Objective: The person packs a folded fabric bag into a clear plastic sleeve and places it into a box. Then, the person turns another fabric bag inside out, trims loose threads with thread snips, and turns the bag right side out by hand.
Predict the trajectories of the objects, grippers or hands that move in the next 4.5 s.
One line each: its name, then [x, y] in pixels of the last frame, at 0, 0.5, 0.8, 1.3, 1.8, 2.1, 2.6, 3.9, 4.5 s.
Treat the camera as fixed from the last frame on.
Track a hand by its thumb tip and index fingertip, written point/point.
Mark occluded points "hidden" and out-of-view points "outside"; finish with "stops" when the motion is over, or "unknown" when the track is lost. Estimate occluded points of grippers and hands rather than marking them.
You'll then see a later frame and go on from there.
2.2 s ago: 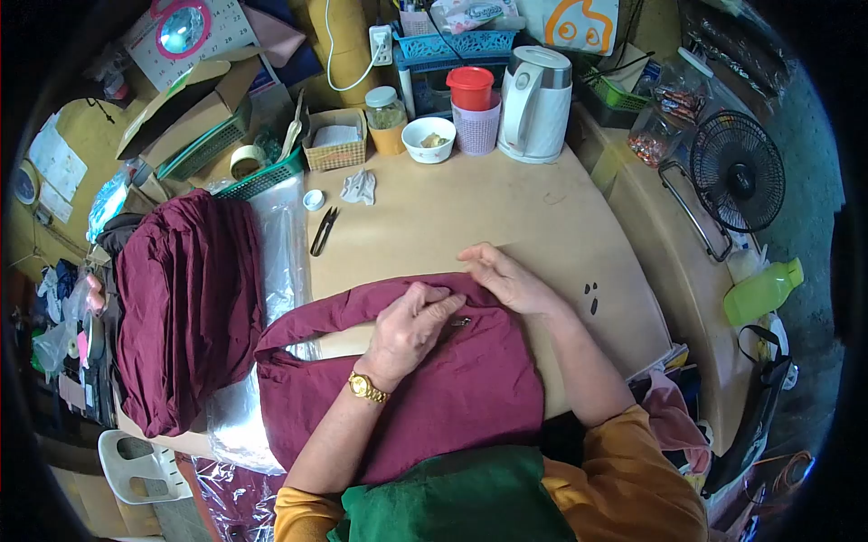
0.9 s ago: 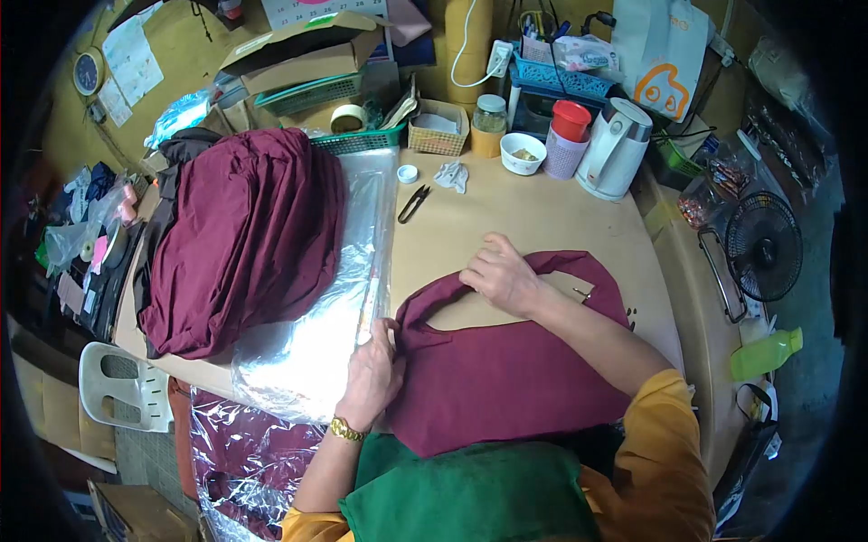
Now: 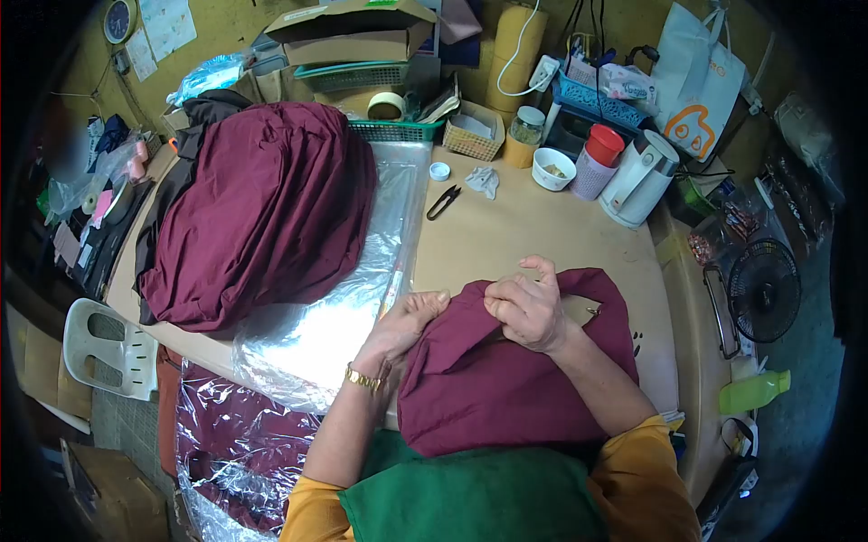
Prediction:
maroon fabric shoulder bag: [509, 377] [515, 386] [508, 379] [504, 371] [502, 348] [499, 342] [497, 332] [497, 312] [497, 312]
left hand: [446, 293]/[456, 313] [473, 288]/[482, 304] [444, 308]/[446, 321] [449, 297]/[452, 304] [473, 340]/[467, 288] [391, 398]/[397, 382] [453, 360]/[446, 314] [318, 355]/[308, 320] [275, 334]/[270, 324]
right hand: [493, 303]/[496, 308] [476, 325]/[474, 326] [484, 293]/[483, 294] [473, 319]/[454, 316] [578, 331]/[588, 310] [593, 403]/[591, 390] [530, 373]/[552, 330] [294, 422]/[296, 412] [293, 359]/[292, 312]

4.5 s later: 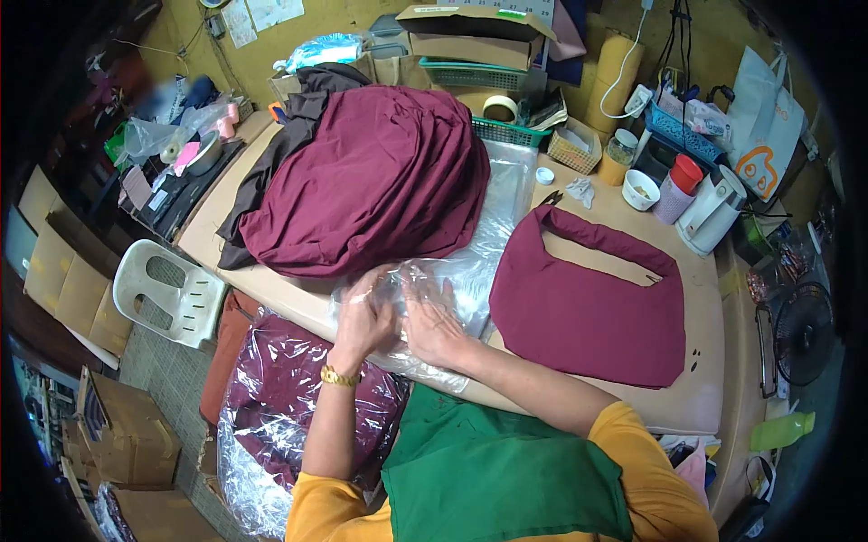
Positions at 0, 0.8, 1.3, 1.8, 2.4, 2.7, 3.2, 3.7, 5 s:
clear plastic sleeve: [431, 291] [438, 288] [437, 288] [438, 284] [439, 288] [436, 288] [430, 297] [414, 306] [258, 456]
left hand: [388, 290]/[386, 279] [390, 310]/[384, 303] [386, 290]/[380, 292] [380, 293]/[380, 277] [362, 290]/[354, 294] [372, 313]/[368, 319] [383, 330]/[381, 339] [380, 346]/[378, 351] [190, 460]/[196, 455]
right hand: [401, 317]/[409, 272] [399, 351]/[390, 318] [398, 368]/[393, 325] [390, 349]/[394, 300] [382, 327]/[384, 288] [389, 305]/[385, 269] [391, 302]/[391, 266] [387, 332]/[402, 286] [379, 321]/[389, 292]

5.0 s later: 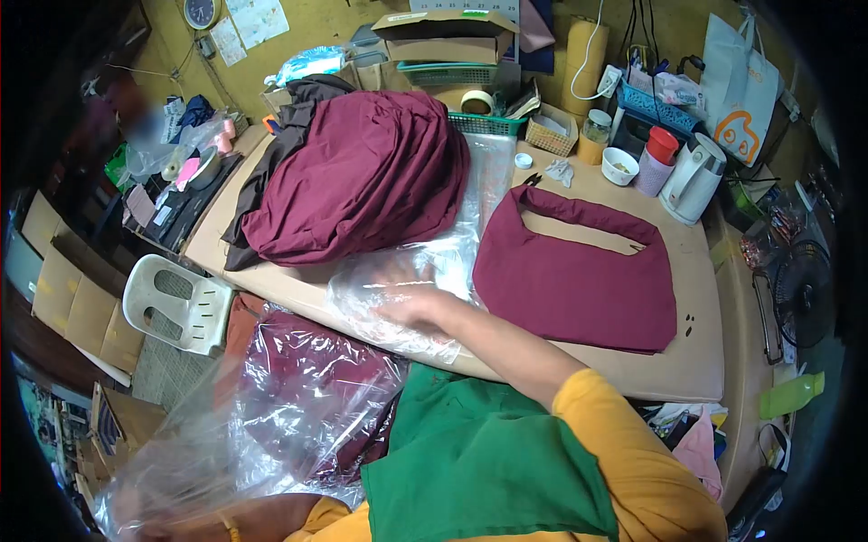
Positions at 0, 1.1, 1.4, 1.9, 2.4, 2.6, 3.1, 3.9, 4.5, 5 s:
clear plastic sleeve: [258, 420] [488, 363] [502, 353] [505, 345] [510, 335] [510, 340] [521, 339] [576, 352] [545, 327] [521, 313]
left hand: [195, 423]/[201, 420] [510, 314]/[497, 309] [530, 319]/[522, 306] [527, 305]/[510, 295] [516, 306]/[507, 305] [527, 301]/[518, 290] [537, 291]/[531, 293] [491, 383]/[486, 387] [485, 327]/[487, 318] [410, 244]/[423, 256]
right hand: [371, 301]/[381, 276] [544, 328]/[548, 300] [555, 317]/[561, 289] [557, 299]/[557, 282] [566, 279]/[568, 275] [551, 289]/[555, 291] [564, 269]/[563, 282] [691, 264]/[683, 274] [654, 275]/[653, 282] [616, 341]/[621, 340]

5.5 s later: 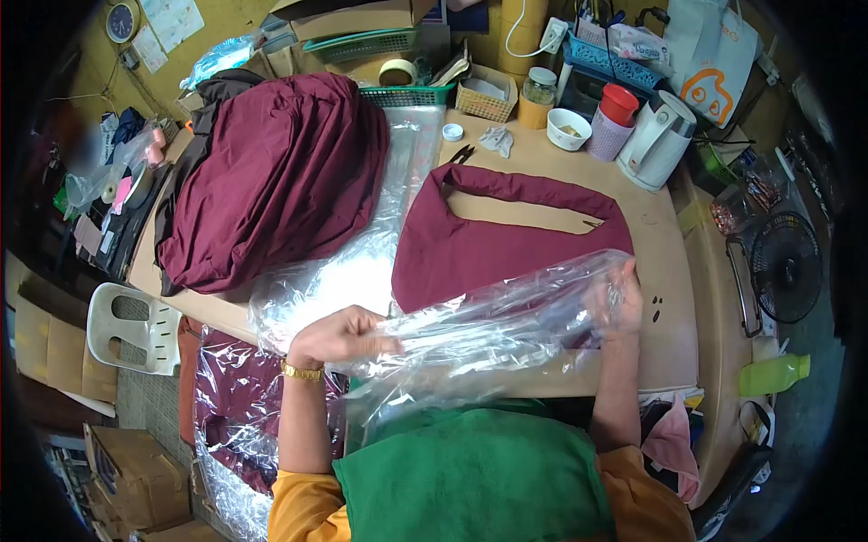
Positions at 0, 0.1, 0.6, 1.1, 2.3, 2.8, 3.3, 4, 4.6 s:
maroon fabric shoulder bag: [510, 257] [510, 257] [510, 257] [510, 257] [519, 269] [536, 275] [550, 296] [535, 345] [616, 206]
clear plastic sleeve: [488, 332] [440, 330] [442, 320] [477, 319] [396, 184] [465, 171] [487, 183] [400, 185] [475, 249]
left hand: [385, 342]/[389, 336] [322, 264]/[340, 258] [321, 299]/[336, 302] [379, 357]/[393, 334] [421, 270]/[386, 217] [519, 293]/[486, 252] [520, 331]/[498, 276] [369, 253]/[322, 187] [435, 271]/[433, 263]
right hand: [618, 275]/[605, 282] [562, 353]/[560, 351] [592, 305]/[576, 324] [613, 271]/[599, 280] [560, 305]/[558, 260] [557, 322]/[566, 287] [599, 324]/[594, 307] [517, 305]/[521, 285] [667, 221]/[672, 216]

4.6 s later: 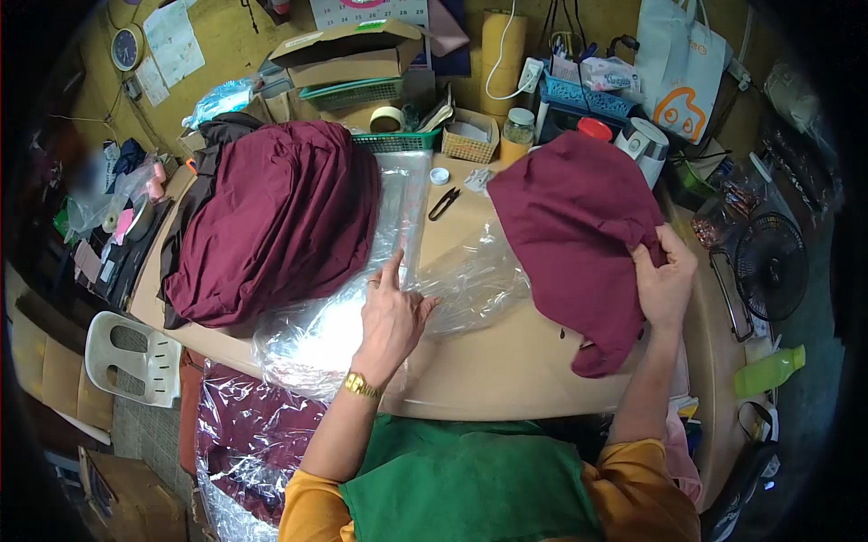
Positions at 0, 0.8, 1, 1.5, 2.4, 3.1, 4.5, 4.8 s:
maroon fabric shoulder bag: [576, 237] [512, 320] [488, 287] [451, 272] [555, 282] [501, 323] [550, 277] [530, 268]
clear plastic sleeve: [461, 285] [479, 261] [468, 223] [464, 238] [556, 303] [519, 326] [562, 312] [544, 305]
left hand: [426, 306]/[424, 299] [486, 309]/[514, 278] [435, 280]/[444, 266] [508, 322]/[550, 288] [542, 438]/[592, 386] [541, 384]/[549, 326] [514, 385]/[514, 379] [519, 400]/[525, 363]
right hand: [634, 243]/[638, 239] [498, 289]/[494, 276] [519, 251]/[518, 227] [462, 249]/[461, 230] [476, 277]/[488, 240] [464, 324]/[454, 278] [505, 271]/[499, 260] [456, 300]/[445, 265]

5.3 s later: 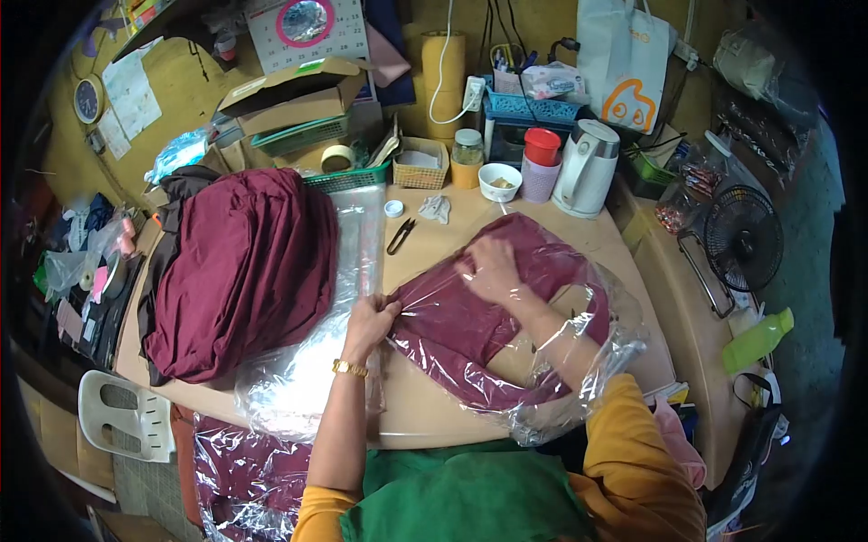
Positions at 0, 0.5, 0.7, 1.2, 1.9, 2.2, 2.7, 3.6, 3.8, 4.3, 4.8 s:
maroon fabric shoulder bag: [481, 309] [487, 314] [487, 314] [483, 312] [478, 310] [487, 307] [491, 310] [412, 336] [412, 336] [416, 334] [419, 333]
clear plastic sleeve: [513, 322] [511, 323] [514, 322] [507, 323] [503, 319] [510, 315] [513, 319] [475, 332] stops
left hand: [401, 305]/[388, 307] [383, 306]/[377, 308] [405, 324]/[403, 323] [384, 321]/[370, 317] [393, 318]/[399, 318] [406, 330]/[403, 326] [426, 351]/[420, 355] [294, 390]/[264, 359] [395, 319]/[372, 279] unknown
right hand: [460, 271]/[469, 251] [471, 269]/[477, 233] [468, 272]/[468, 236] [466, 269]/[470, 231] [460, 271]/[464, 232] [458, 257]/[469, 222] [601, 385]/[579, 375] [645, 300]/[643, 302] [559, 253]/[564, 236] [590, 268]/[590, 275] [551, 319]/[552, 324]

